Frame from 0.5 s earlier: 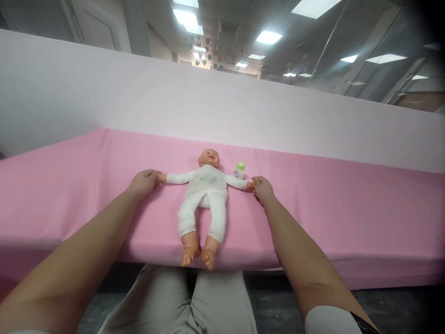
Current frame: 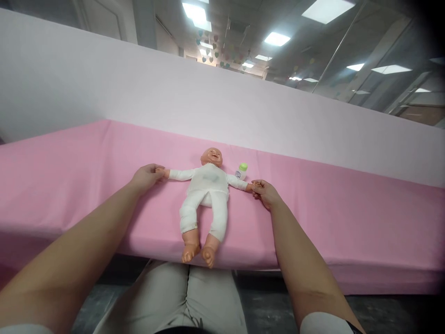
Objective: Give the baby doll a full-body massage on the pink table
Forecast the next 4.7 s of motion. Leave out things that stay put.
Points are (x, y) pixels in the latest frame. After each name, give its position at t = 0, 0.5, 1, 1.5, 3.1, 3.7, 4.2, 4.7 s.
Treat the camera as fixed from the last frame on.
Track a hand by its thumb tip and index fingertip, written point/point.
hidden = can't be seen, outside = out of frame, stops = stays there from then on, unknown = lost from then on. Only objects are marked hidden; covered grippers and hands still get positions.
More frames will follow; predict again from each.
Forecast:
right hand: (250, 186)/(253, 183) (254, 178)/(254, 183) (251, 187)/(253, 180) (256, 178)/(256, 184) (251, 187)/(257, 186) stops

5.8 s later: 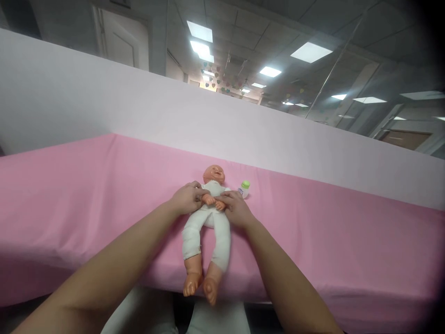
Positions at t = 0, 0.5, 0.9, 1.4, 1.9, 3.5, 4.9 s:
left hand: (203, 204)/(211, 195) (176, 175)/(175, 180) (196, 185)/(193, 180) (194, 184)/(190, 180) (182, 184)/(175, 182) (191, 181)/(188, 178) (183, 179)/(178, 181)
right hand: (224, 209)/(214, 199) (251, 195)/(254, 194) (238, 195)/(241, 184) (240, 193)/(242, 183) (252, 196)/(256, 195) (253, 192)/(264, 187) (255, 194)/(261, 192)

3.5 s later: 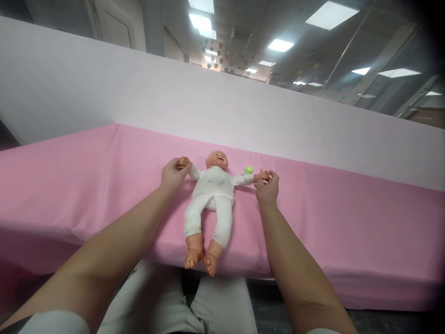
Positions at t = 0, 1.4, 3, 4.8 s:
left hand: (191, 167)/(188, 164) (184, 165)/(179, 167) (193, 169)/(190, 167) (178, 170)/(173, 170)

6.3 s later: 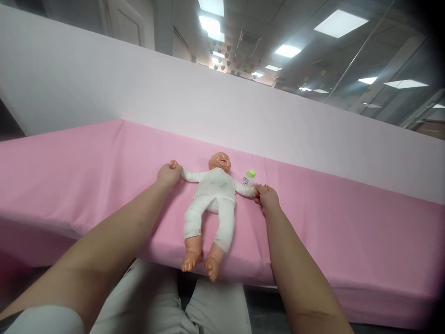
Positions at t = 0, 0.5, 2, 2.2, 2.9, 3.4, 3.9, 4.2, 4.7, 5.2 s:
left hand: (183, 169)/(180, 169) (189, 169)/(184, 167) (189, 185)/(195, 174) (195, 216)/(213, 198) (205, 186)/(212, 171) (206, 189)/(215, 176) (206, 215)/(224, 206) (205, 207)/(222, 197) (205, 186)/(214, 175) (208, 214)/(225, 202)
right hand: (255, 183)/(258, 187) (258, 179)/(259, 183) (256, 188)/(263, 184) (257, 188)/(265, 185) (233, 186)/(232, 173) (233, 180)/(234, 169) (253, 186)/(255, 188) (259, 181)/(261, 181) (229, 182)/(224, 175) (255, 179)/(259, 176)

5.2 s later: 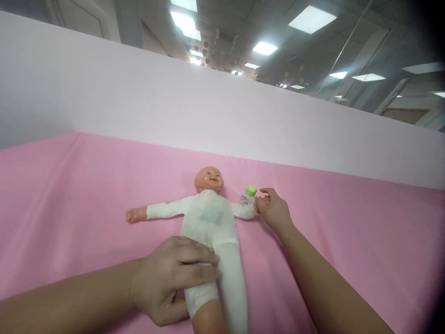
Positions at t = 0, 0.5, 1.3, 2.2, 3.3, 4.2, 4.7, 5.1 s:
left hand: (201, 304)/(230, 279) (191, 236)/(208, 224) (202, 278)/(209, 243) (205, 240)/(207, 215) (202, 298)/(222, 280) (204, 295)/(223, 269) (202, 316)/(233, 302) (202, 264)/(216, 244)
right hand: (258, 199)/(261, 192) (267, 192)/(271, 188) (251, 200)/(260, 181) (238, 203)/(243, 188) (259, 206)/(265, 209) (236, 205)/(241, 190) (255, 206)/(258, 209) (259, 194)/(266, 183)

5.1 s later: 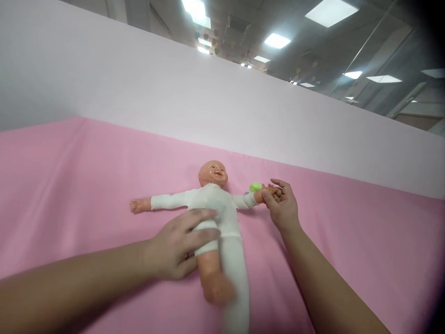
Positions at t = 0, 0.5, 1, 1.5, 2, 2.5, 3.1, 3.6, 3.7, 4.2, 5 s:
left hand: (206, 254)/(221, 236) (204, 241)/(217, 221) (203, 308)/(230, 284) (204, 234)/(213, 214) (205, 238)/(214, 211) (208, 318)/(228, 292) (206, 243)/(210, 235) (199, 211)/(193, 198) (199, 211)/(193, 196) (187, 211)/(171, 180) (191, 214)/(201, 201)
right hand: (264, 191)/(271, 181) (229, 205)/(227, 192) (261, 199)/(265, 203) (253, 195)/(260, 184) (231, 204)/(230, 194) (266, 194)/(267, 192) (240, 211)/(236, 203) (237, 224)/(222, 211) (238, 228)/(222, 212) (221, 279)/(200, 267) (228, 230)/(221, 205)

